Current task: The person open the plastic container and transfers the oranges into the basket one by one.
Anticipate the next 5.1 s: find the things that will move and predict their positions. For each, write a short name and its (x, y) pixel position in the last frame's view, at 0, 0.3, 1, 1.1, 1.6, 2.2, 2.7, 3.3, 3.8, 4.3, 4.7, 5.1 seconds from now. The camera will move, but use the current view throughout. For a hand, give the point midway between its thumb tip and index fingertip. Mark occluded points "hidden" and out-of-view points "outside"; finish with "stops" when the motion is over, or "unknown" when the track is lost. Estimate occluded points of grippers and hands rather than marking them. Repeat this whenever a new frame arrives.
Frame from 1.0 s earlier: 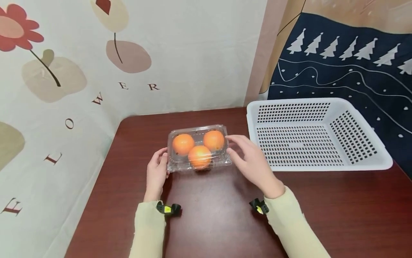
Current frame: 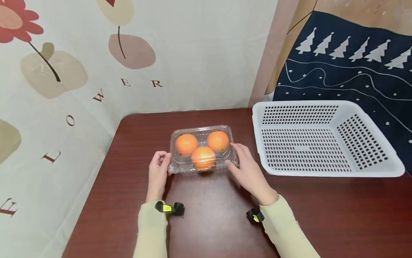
right hand: (223, 153) (225, 150) (224, 154) (224, 155) (226, 157) (224, 163) (223, 163) stops

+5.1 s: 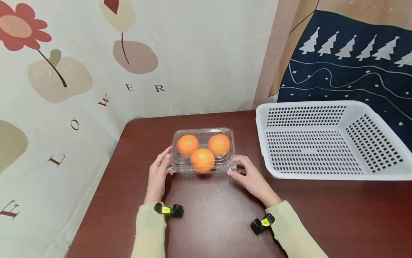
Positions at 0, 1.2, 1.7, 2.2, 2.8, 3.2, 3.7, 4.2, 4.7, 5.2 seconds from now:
left hand: (164, 152) (173, 158) (172, 156) (171, 154) (170, 153) (171, 153) (171, 152) (170, 152) stops
right hand: (223, 168) (225, 166) (227, 164) (228, 158) (228, 159) (229, 157) (229, 157) (229, 158) (230, 157) (232, 154)

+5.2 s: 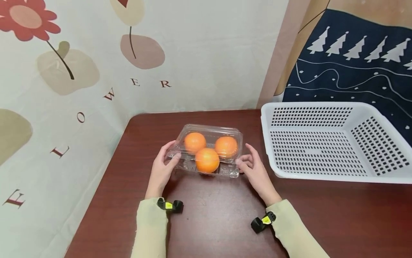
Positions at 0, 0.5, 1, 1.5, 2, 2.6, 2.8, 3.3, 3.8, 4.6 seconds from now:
left hand: (172, 148) (171, 146) (169, 148) (169, 147) (168, 145) (168, 145) (168, 143) (167, 143) stops
right hand: (236, 152) (235, 146) (233, 144) (233, 143) (233, 141) stops

